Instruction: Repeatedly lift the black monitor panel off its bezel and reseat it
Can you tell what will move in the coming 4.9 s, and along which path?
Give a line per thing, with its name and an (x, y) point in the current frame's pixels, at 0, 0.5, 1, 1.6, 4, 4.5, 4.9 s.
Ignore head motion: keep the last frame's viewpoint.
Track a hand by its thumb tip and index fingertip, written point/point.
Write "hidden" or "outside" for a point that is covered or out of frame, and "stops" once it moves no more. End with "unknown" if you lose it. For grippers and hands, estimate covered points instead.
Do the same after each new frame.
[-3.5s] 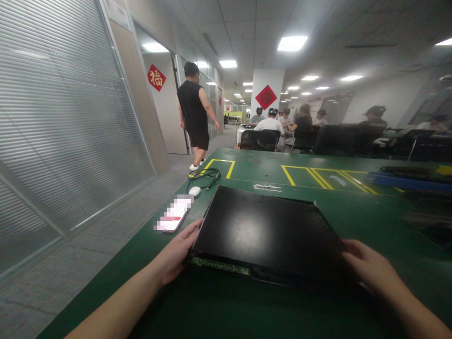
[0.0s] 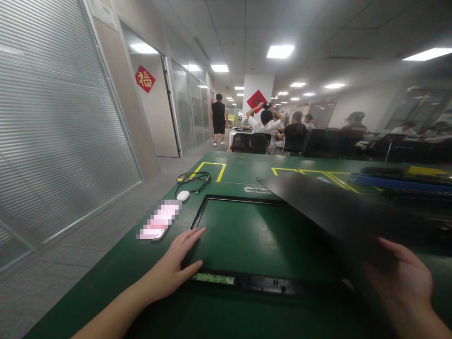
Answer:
black monitor panel: (346, 215) (354, 220) (361, 226) (347, 223) hidden (275, 226) (260, 227)
left hand: (198, 260)/(204, 230) (197, 259)/(206, 237) (196, 260)/(207, 242) (196, 261)/(208, 245) (172, 227)/(192, 221) (178, 232)/(190, 223) (180, 236)/(180, 216)

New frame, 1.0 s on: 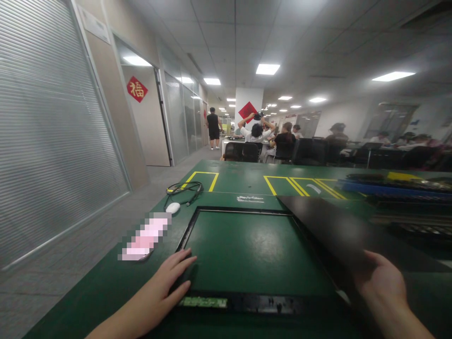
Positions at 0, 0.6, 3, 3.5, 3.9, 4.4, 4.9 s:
black monitor panel: (350, 232) (337, 230) hidden (267, 237) (253, 239) (241, 232) (234, 230)
left hand: (185, 280)/(197, 258) (185, 281)/(198, 261) (158, 244)/(181, 236) (164, 250)/(178, 238) (167, 254)/(168, 231) (155, 252)/(164, 228) (159, 253)/(168, 226)
right hand: (359, 255)/(366, 248) (354, 257)/(355, 247) unknown

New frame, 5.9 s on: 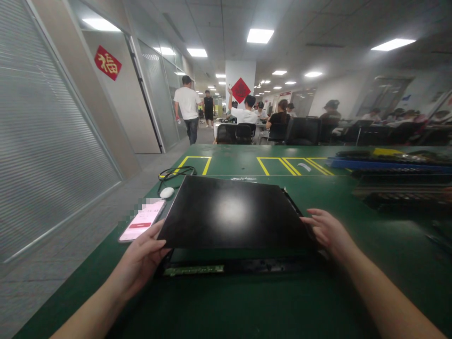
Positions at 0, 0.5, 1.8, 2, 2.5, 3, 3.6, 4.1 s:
left hand: (171, 237)/(177, 214) (174, 239)/(178, 218) (181, 242)/(185, 223) (180, 242)/(186, 224) (179, 242)/(186, 223) (177, 233)/(184, 221) (177, 234)/(184, 222) (179, 236)/(184, 218)
right hand: (310, 215)/(309, 212) (311, 215)/(311, 217) (306, 222)/(306, 223) (305, 223)/(305, 224) (305, 225)/(304, 227) (306, 225)/(303, 227) (309, 223)/(306, 224) (308, 229)/(302, 222)

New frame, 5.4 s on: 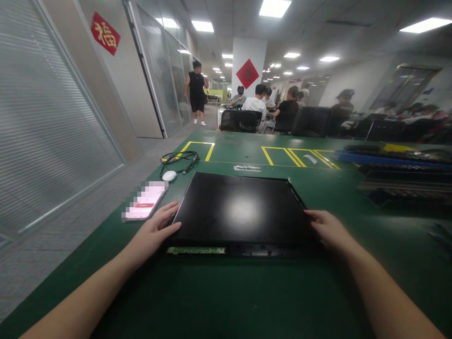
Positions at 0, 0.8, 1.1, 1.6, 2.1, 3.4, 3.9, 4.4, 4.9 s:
left hand: (183, 221)/(185, 206) (185, 226)/(187, 212) (185, 226)/(187, 213) (186, 228)/(188, 214) (182, 235)/(188, 214) (177, 238)/(189, 230) (177, 226)/(183, 217) (176, 227)/(186, 219) (182, 242)/(186, 215)

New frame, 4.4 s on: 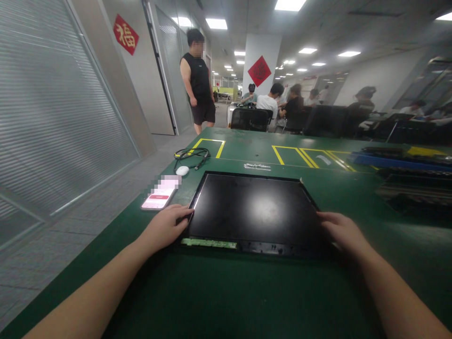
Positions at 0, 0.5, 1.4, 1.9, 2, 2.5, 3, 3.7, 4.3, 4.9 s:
left hand: (188, 219)/(197, 212) (193, 233)/(197, 209) (191, 235)/(202, 226) (191, 235)/(200, 228) (191, 236)/(200, 225) (194, 223)/(195, 206) (193, 224)/(195, 207) (191, 219)/(193, 211) (188, 208)/(191, 194) (190, 207)/(191, 193)

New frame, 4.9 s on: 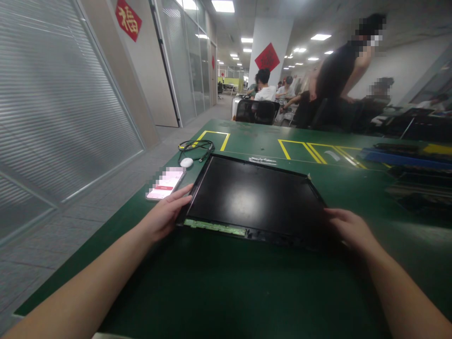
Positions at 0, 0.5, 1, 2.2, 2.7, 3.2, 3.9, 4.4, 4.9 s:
left hand: (194, 198)/(195, 185) (194, 202)/(194, 187) (195, 203)/(195, 187) (197, 208)/(195, 187) (194, 203)/(195, 188) (194, 201)/(195, 186) (206, 209)/(207, 196) (203, 209)/(202, 193) (201, 204)/(203, 185)
right hand: (332, 220)/(323, 211) (331, 220)/(322, 211) (330, 221)/(321, 210) (330, 221)/(321, 211) (331, 221)/(322, 211) (331, 220)/(323, 211) (326, 220)/(320, 211) (323, 219)/(318, 210) (323, 217)/(319, 208)

